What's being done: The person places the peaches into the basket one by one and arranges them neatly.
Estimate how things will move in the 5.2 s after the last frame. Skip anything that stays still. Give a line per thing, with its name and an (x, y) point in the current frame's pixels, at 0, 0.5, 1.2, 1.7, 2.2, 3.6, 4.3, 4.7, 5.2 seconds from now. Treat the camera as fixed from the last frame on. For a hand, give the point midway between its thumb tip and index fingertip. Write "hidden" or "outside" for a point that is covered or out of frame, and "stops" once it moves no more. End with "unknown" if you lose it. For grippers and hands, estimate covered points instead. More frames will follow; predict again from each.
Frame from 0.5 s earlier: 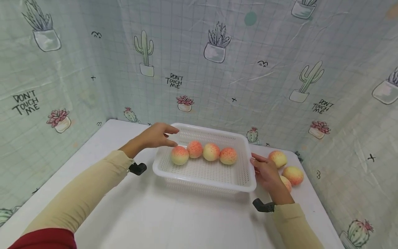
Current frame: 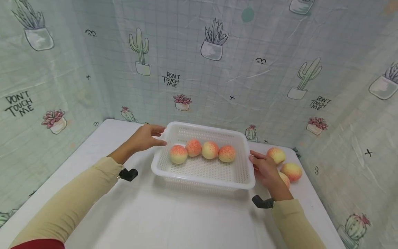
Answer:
pale yellow peach: (284, 181) (284, 181) (284, 181) (284, 181) (284, 181) (278, 179) (281, 180) (281, 176) (278, 172)
right hand: (249, 153) (249, 152) (249, 152) (258, 154) (275, 158) (278, 178) (279, 177) (280, 175) (275, 169)

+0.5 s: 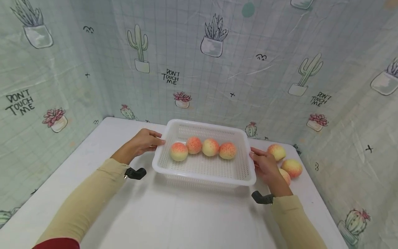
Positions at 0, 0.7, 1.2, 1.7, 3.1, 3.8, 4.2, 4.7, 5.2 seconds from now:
pale yellow peach: (284, 177) (284, 177) (284, 177) (284, 177) (279, 176) (282, 177) (282, 173) (279, 169) (274, 163)
right hand: (249, 150) (250, 149) (258, 152) (276, 155) (278, 175) (280, 174) (281, 172) (276, 166) (271, 162)

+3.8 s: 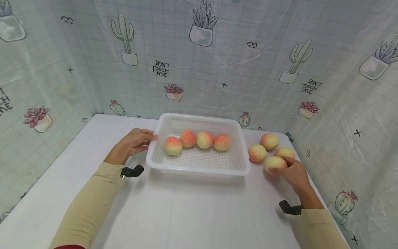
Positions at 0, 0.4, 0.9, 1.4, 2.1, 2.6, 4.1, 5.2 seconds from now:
pale yellow peach: (275, 166) (275, 163) (272, 159) (267, 153) (257, 149) (248, 147) (220, 146) (202, 147)
right hand: (274, 164) (274, 162) (270, 156) (264, 152) (252, 148) (244, 146) (217, 148) (199, 149)

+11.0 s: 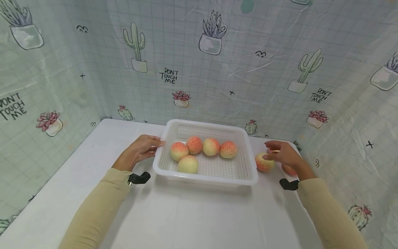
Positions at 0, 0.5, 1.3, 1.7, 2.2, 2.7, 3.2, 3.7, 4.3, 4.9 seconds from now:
yellow peach with red blush: (264, 163) (264, 162) (264, 158) (265, 156) (265, 153) (259, 149) (250, 146) (241, 146) (231, 148) (224, 149)
right hand: (262, 151) (260, 160) (261, 157) (262, 155) (262, 153) (256, 149) (248, 147) (239, 147) (229, 151) (223, 151)

